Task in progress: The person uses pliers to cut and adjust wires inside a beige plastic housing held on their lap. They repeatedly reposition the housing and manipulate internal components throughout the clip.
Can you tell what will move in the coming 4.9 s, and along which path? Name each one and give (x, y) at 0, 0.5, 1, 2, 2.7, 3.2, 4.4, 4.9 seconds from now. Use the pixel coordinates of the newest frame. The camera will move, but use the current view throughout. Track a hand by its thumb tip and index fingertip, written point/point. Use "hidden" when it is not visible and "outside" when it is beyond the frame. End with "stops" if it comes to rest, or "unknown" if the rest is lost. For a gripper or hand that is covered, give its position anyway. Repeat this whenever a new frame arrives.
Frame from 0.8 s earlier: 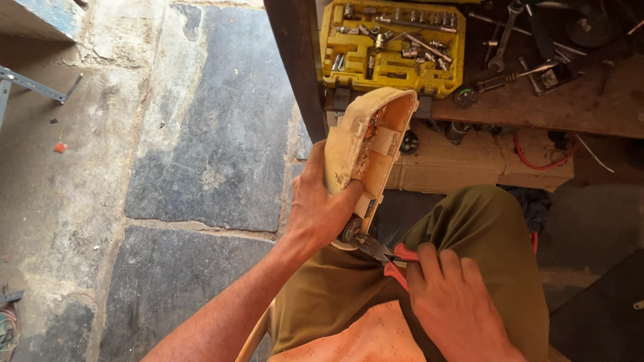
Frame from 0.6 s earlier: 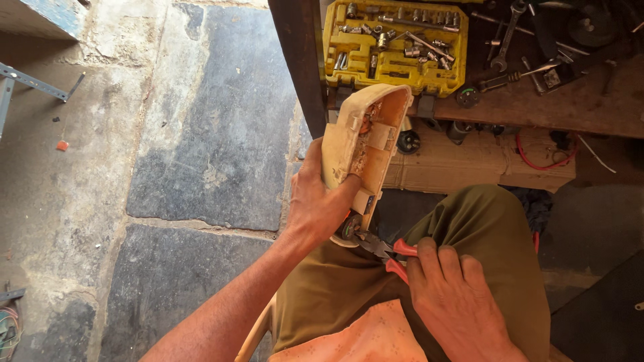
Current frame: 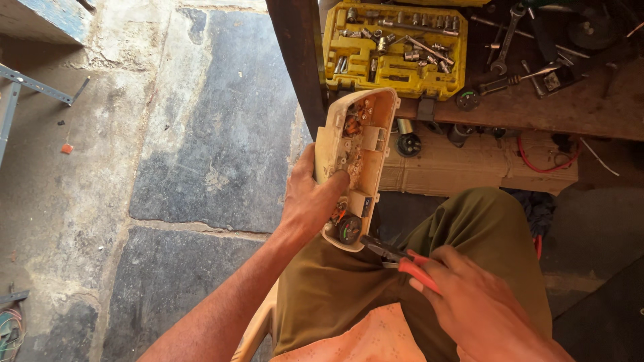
beige plastic housing: (355, 167) (359, 174) (363, 178) stops
red-handled pliers: (404, 262) (444, 206) (527, 72) (495, 54) stops
left hand: (342, 174)/(335, 152) (347, 181)/(326, 153) (348, 177)/(326, 144) stops
right hand: (420, 287)/(421, 269) (438, 225)/(435, 221) (514, 92)/(518, 100) (371, 233)/(373, 218) (364, 240)/(358, 225) (361, 239)/(356, 223) (359, 237)/(357, 224) (356, 237)/(356, 225)

